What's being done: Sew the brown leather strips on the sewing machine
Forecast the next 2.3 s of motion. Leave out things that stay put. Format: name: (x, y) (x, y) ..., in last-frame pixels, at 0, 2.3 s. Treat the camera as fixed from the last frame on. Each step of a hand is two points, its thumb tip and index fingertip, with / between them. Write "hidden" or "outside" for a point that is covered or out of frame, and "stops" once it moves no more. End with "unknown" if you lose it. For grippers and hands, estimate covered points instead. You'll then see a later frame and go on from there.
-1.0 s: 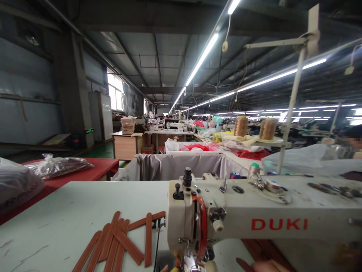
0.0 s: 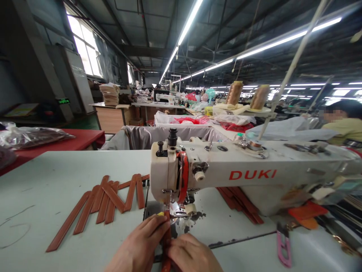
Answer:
left hand: (156, 242)/(174, 223) (155, 228)/(161, 220)
right hand: (169, 257)/(167, 259) (161, 257)/(162, 262)

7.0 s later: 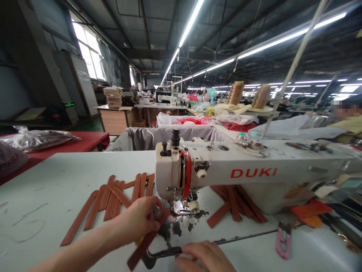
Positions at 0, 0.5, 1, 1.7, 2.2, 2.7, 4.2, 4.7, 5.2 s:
brown leather strip: (148, 240) (170, 234) (172, 235) (169, 209) hidden hidden (142, 199) stops
brown leather strip: (219, 215) (219, 215) (219, 215) (231, 203) (200, 221) (169, 238) (170, 210) (164, 208) (171, 229)
left hand: (159, 225)/(162, 213) (165, 236)/(175, 220) (165, 233)/(177, 215) (167, 232)/(181, 214) (157, 203)/(165, 208) (142, 222)/(160, 209) (164, 235)/(180, 218) (164, 196)/(165, 199) (158, 243)/(170, 230)

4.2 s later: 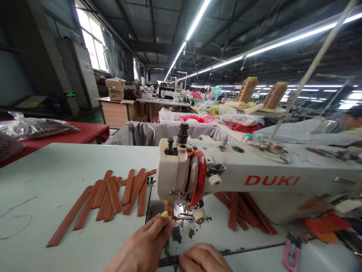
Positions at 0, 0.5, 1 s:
brown leather strip: (170, 215) (164, 210) (170, 237)
left hand: (162, 243)/(181, 225) (164, 197)/(165, 200) (156, 251)/(170, 237)

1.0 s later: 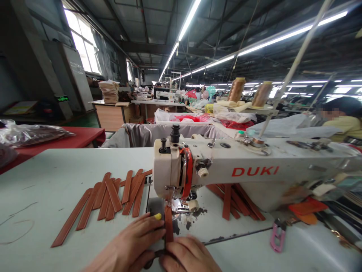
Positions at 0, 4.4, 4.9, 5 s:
brown leather strip: (169, 228) (147, 187) stops
brown leather strip: (227, 202) (159, 213) (165, 221) (167, 222)
left hand: (156, 242)/(168, 228) (149, 211)/(157, 207) (158, 238)/(171, 227) (161, 251)/(172, 233)

